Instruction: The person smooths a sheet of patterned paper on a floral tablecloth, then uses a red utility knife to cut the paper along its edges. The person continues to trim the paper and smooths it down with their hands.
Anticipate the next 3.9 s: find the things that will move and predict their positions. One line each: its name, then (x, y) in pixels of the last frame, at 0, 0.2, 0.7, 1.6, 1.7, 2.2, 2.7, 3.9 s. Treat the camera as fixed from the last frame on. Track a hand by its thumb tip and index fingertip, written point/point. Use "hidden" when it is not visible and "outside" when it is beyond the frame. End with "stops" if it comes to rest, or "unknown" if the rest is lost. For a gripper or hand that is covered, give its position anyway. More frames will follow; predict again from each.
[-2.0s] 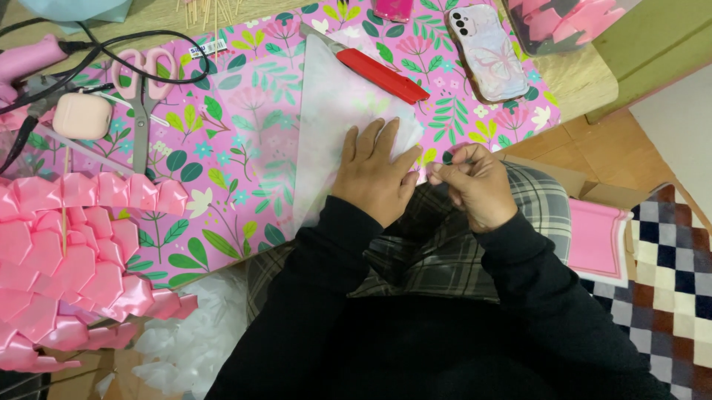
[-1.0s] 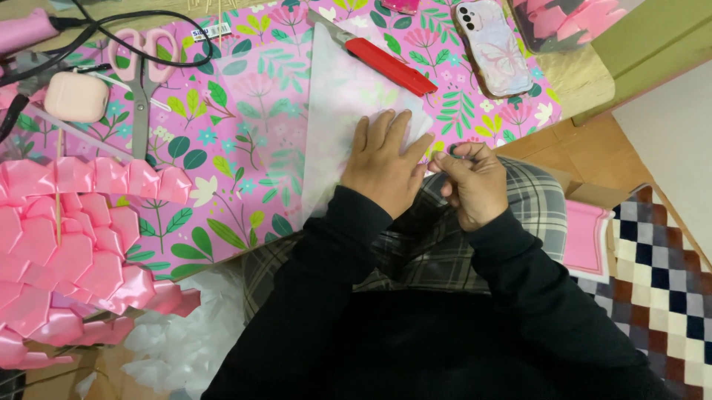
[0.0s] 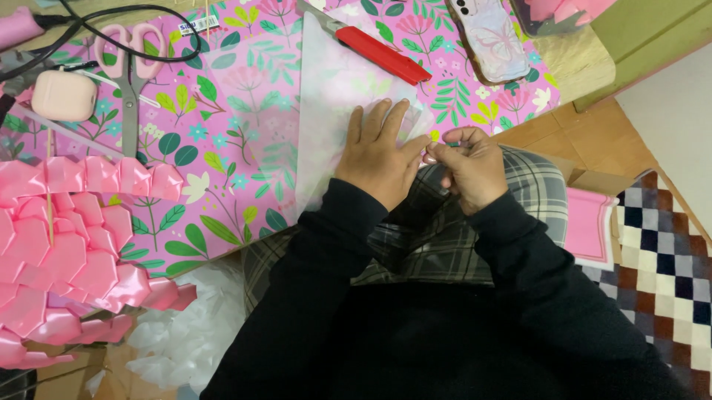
left hand: (419, 156)/(424, 140) (419, 156)/(424, 140) (420, 157)/(424, 139) (420, 157)/(425, 141) (421, 158)/(426, 141) (425, 155)/(428, 139) (426, 155)/(432, 136) (422, 149)/(422, 119)
right hand: (430, 142)/(447, 137) (429, 143)/(448, 140) (436, 148)/(450, 145) (446, 171)/(454, 151) (443, 169)/(447, 147) (443, 185)/(436, 178) (448, 183)/(438, 168) (443, 185)/(438, 147)

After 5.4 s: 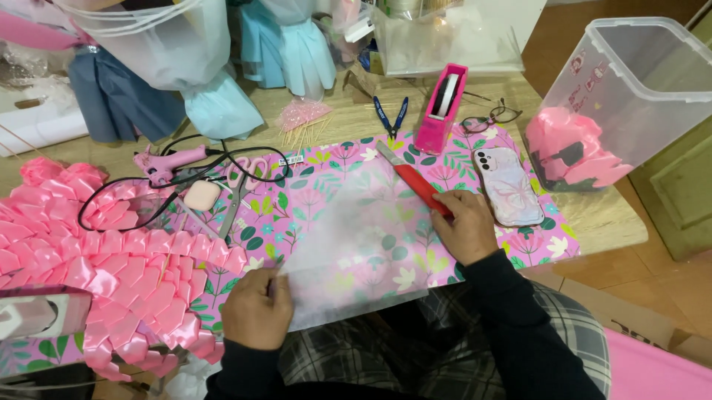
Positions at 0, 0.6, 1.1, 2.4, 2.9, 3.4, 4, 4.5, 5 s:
translucent white paper sheet: (350, 247) (346, 264) (345, 259) (364, 265) (358, 261) (356, 259) stops
left hand: (280, 275)/(279, 282) (292, 285)/(296, 316) (277, 283)/(268, 312) (285, 305)/(262, 280) (289, 288)/(266, 280) (357, 298)/(359, 294) (329, 268)/(315, 243) (357, 285)/(351, 259) (364, 286)/(353, 249)
right hand: (436, 211)/(436, 195) (379, 319)/(380, 287) (395, 304)/(394, 302) (390, 237)/(391, 231) (375, 224)/(376, 207) (374, 225)/(375, 204) (374, 222)/(374, 202) (376, 222)/(374, 216) (367, 270)/(369, 231)

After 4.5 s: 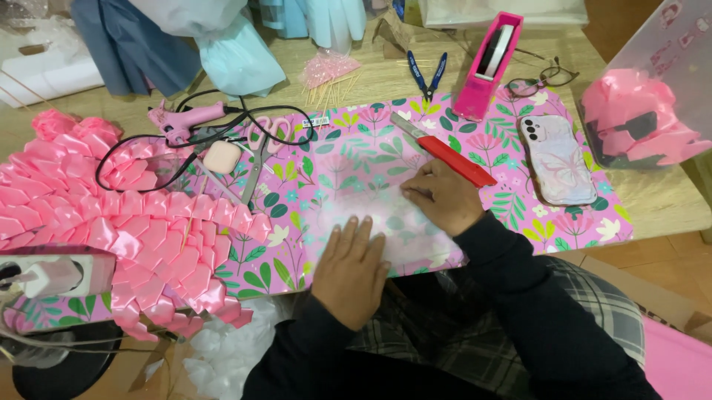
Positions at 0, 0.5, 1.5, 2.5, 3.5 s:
left hand: (388, 261)/(381, 233) (394, 262)/(383, 223) (367, 257)/(367, 223) (349, 258)/(346, 222) (336, 279)/(333, 249)
right hand: (407, 194)/(404, 188) (399, 245)/(402, 204) (358, 328)/(360, 228) (358, 332)/(375, 234) (422, 303)/(440, 228)

